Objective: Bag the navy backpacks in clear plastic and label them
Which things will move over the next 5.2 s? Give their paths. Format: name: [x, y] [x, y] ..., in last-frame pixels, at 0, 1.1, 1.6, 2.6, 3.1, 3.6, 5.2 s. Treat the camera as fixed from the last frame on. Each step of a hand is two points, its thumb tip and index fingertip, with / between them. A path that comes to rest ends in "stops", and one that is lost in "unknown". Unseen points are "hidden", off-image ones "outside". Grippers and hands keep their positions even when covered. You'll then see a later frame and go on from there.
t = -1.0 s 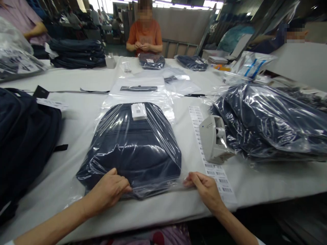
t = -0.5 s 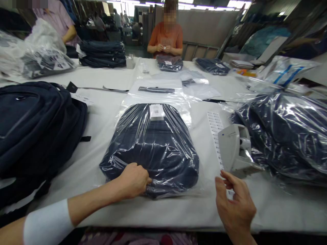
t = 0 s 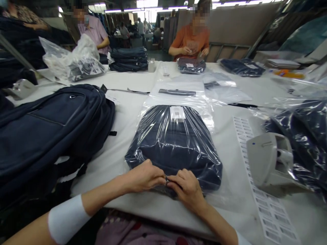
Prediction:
navy backpack in clear plastic bag: [174, 148] [167, 149] [167, 149] [168, 150] [165, 147] [165, 151] hidden
left hand: [161, 179]/[161, 182] [120, 166]/[121, 171] [116, 169]/[118, 177] [113, 169]/[114, 167] [175, 194]/[169, 194] [176, 189]/[176, 185] unknown
right hand: [169, 181]/[168, 177] [170, 176]/[171, 182] [169, 187]/[174, 185] [170, 178]/[174, 186] [173, 181]/[175, 187] [229, 210]/[230, 176] [315, 179]/[302, 185]

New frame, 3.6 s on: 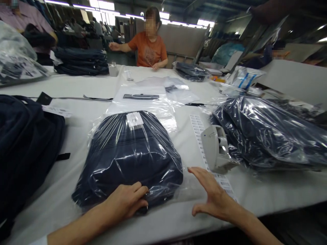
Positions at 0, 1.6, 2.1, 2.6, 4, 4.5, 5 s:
navy backpack in clear plastic bag: [131, 161] hidden hidden [128, 161] [126, 162] [123, 162] [124, 159]
strip of clear tape: hidden hidden [245, 165] [236, 175] [237, 179] [156, 194] [153, 185]
right hand: [191, 202]/[188, 169] [237, 153]/[232, 159] [250, 165]/[247, 169] [238, 174]/[236, 179] [238, 188]/[235, 192] [164, 205]/[165, 210] unknown

